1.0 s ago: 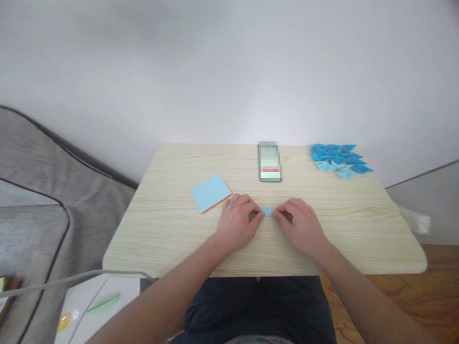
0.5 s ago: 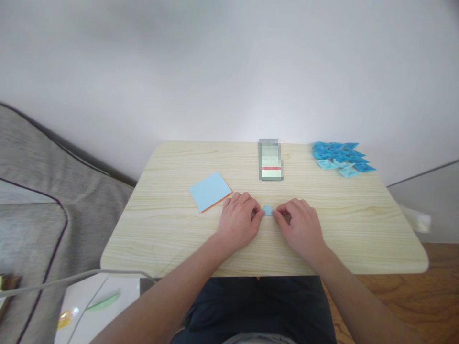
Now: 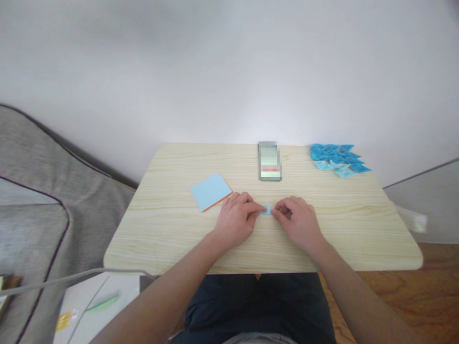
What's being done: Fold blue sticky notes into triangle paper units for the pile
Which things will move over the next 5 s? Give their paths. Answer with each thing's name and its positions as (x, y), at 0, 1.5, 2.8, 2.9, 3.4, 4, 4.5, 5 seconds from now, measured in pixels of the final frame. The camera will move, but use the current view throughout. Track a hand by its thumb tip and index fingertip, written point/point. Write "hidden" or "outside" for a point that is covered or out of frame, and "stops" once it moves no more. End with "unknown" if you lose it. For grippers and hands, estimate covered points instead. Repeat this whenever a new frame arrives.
folded light blue paper unit: (267, 209) (263, 207) (266, 181) (266, 182) (267, 181) (273, 185) (273, 183) (265, 179)
left hand: (257, 212)/(266, 211) (255, 212)/(263, 205) (264, 179)/(265, 178) (264, 179)/(264, 177) (262, 177)/(263, 175) (270, 184)/(273, 178) (277, 188)/(277, 174) (267, 181)/(271, 181)
right hand: (275, 211)/(277, 212) (268, 210)/(265, 206) (271, 181)/(270, 186) (271, 181)/(269, 187) (273, 181)/(270, 186) (271, 183)/(271, 187) (272, 183)/(268, 185) (271, 183)/(272, 182)

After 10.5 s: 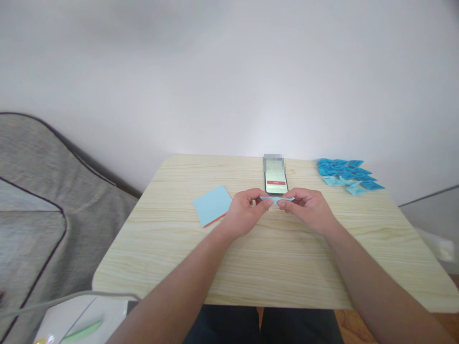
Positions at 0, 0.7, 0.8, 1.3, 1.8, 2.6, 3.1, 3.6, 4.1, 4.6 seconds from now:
folded light blue paper unit: (276, 200) (279, 201) (281, 203) (288, 214) (289, 215) (283, 218) (281, 218) (286, 218) (302, 218) (388, 196)
left hand: (273, 200)/(272, 203) (276, 202)/(271, 210) (276, 203)/(274, 210) (279, 209)/(278, 218) (279, 210)/(283, 213) (274, 215)/(281, 216) (274, 216)/(283, 213) (275, 215)/(281, 216) (278, 216)/(285, 211) (277, 214)/(285, 208)
right hand: (279, 204)/(280, 204) (279, 204)/(282, 210) (280, 205)/(279, 208) (294, 214)/(291, 216) (301, 215)/(296, 217) (291, 217)/(288, 214) (286, 216)/(284, 218) (287, 216)/(283, 215) (305, 213)/(302, 214) (388, 194)/(385, 196)

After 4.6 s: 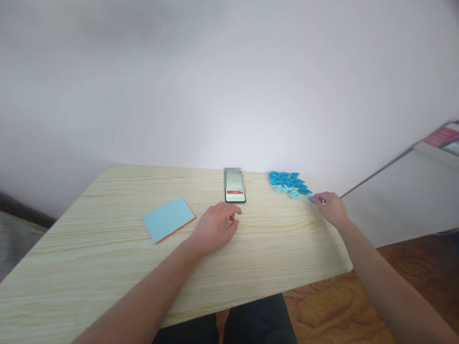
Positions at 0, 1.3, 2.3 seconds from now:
left hand: (235, 221)/(242, 215) (164, 224)/(155, 205) (160, 227)/(163, 213)
right hand: (313, 198)/(313, 199) (213, 223)/(211, 219) (180, 226)/(173, 226)

